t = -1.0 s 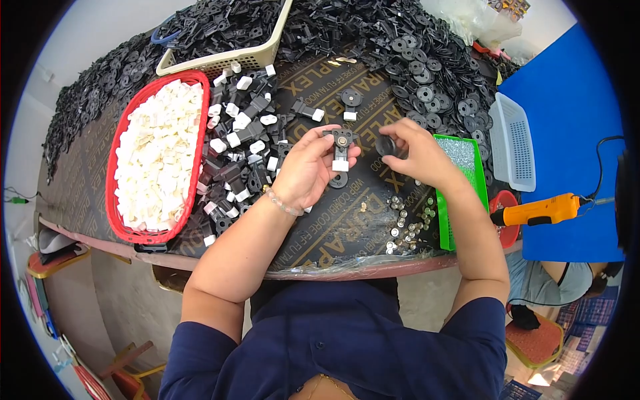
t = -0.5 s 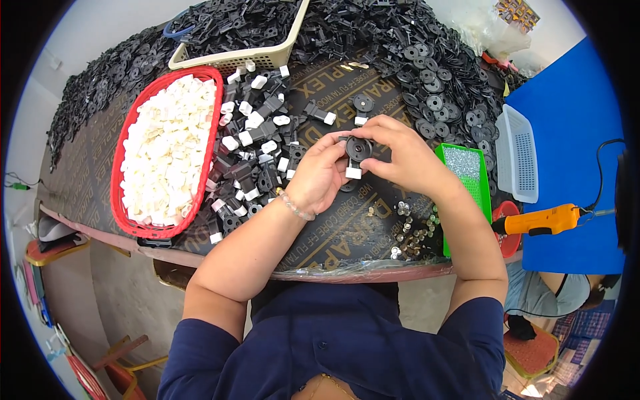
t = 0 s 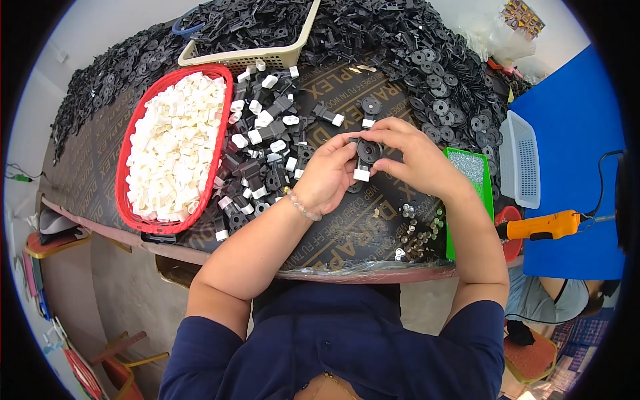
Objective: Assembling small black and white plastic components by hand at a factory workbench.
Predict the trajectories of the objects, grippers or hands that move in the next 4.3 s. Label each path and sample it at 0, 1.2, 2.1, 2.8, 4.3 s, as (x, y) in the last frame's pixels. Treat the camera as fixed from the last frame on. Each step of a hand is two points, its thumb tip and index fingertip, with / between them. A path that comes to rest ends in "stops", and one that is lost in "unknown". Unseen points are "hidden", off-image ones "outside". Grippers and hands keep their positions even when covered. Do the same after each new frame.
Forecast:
black bracket with white cap: (363, 163) hidden (370, 118) stops
black plastic disc: (368, 152) hidden (372, 106) stops
black bracket with white cap: (328, 114) (325, 114) (357, 155) (359, 156) (352, 153)
black plastic disc: (355, 186) (355, 186) (355, 186) (355, 186) (364, 137)
left hand: (354, 143)/(369, 138) (338, 137)/(325, 121) (359, 147)/(355, 130) (359, 152)/(358, 137) (340, 140)/(347, 128)
right hand: (380, 167)/(366, 135) (332, 127)/(337, 114) (409, 203)/(410, 199) (391, 147)/(395, 137) (363, 153)/(368, 125)

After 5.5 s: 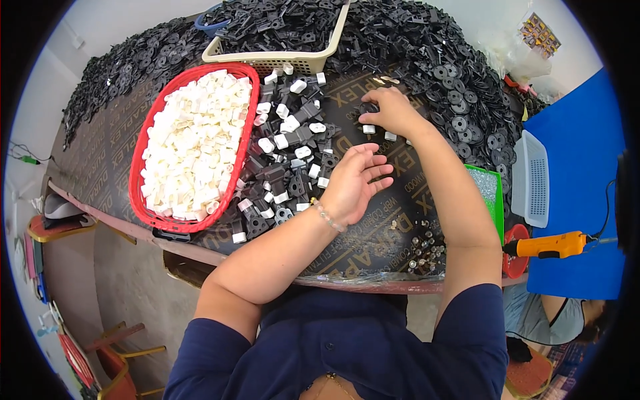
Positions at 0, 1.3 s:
left hand: (368, 150)/(376, 148) (381, 158)/(380, 140)
right hand: (362, 123)/(366, 102) (428, 208)/(430, 203)

